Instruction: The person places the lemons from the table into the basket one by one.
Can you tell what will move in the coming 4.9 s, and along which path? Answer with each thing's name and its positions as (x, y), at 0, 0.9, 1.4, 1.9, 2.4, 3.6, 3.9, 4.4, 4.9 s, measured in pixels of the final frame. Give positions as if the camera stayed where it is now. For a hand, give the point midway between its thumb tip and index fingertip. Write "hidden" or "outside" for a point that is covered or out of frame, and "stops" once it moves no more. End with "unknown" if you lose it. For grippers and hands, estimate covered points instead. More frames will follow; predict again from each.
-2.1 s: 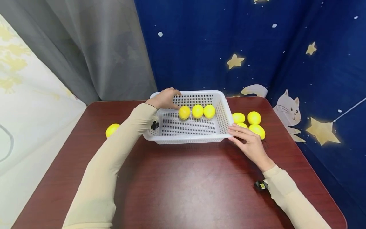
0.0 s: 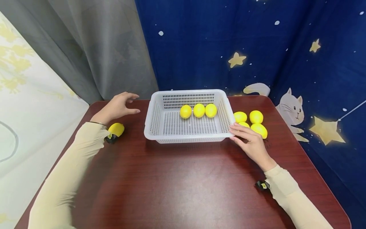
yellow lemon: (116, 130) (116, 130) (116, 130) (116, 129) (118, 129) (120, 126) (120, 121) (121, 117) (123, 114)
left hand: (135, 104) (123, 120) (120, 127) (118, 129) (119, 129) (118, 125) (118, 121) (119, 116) (121, 113)

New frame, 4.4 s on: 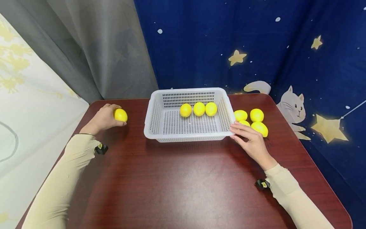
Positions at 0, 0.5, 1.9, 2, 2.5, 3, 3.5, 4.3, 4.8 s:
yellow lemon: (120, 116) (122, 113) (140, 98) (141, 97) (147, 96) (155, 94) (163, 93) (176, 95) (186, 97)
left hand: (119, 115) (121, 112) (140, 97) (141, 96) (147, 94) (155, 94) (163, 93) (177, 94) (186, 97)

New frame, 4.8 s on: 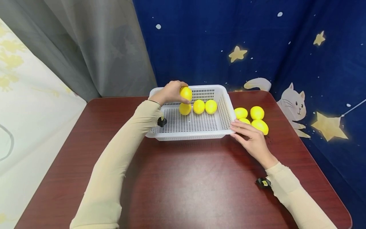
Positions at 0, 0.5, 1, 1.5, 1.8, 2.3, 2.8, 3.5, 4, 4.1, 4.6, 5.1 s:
yellow lemon: (186, 95) (197, 98) (203, 103) (209, 107) (211, 108) (214, 108) (215, 110) (217, 115) (217, 116) (217, 117) (216, 118) (215, 119)
left hand: (186, 94) (197, 100) (204, 104) (208, 108) (211, 110) (214, 110) (215, 113) (216, 118) stops

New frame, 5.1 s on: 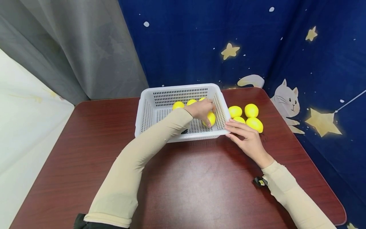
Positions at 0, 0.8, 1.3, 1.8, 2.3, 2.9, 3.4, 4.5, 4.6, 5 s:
left hand: (210, 119) (207, 106) (200, 106) (180, 107) (154, 112) (138, 129) (136, 139) stops
right hand: (224, 133) (223, 133) (222, 132) (223, 133) (223, 133) (223, 133) (222, 133) (223, 133) (225, 131) (238, 118)

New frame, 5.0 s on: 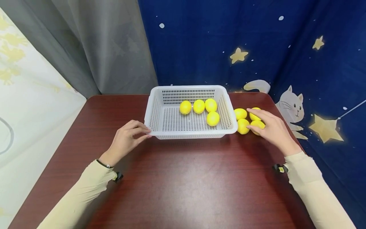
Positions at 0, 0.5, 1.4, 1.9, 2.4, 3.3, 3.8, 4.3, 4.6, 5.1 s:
right hand: (244, 119) (242, 123) (239, 127) stops

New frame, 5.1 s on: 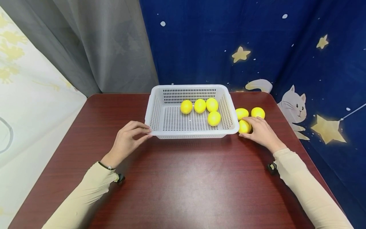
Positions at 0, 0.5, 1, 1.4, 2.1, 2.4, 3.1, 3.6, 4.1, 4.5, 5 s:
yellow lemon: (244, 127) (246, 123) (246, 123) (246, 121) (249, 115) (249, 114) (247, 108) (242, 104) (236, 101) (232, 100) (225, 97)
right hand: (239, 127) (241, 123) (241, 122) (242, 121) (244, 115) (244, 114) (242, 108) (237, 105) (231, 102) (227, 100) (220, 98)

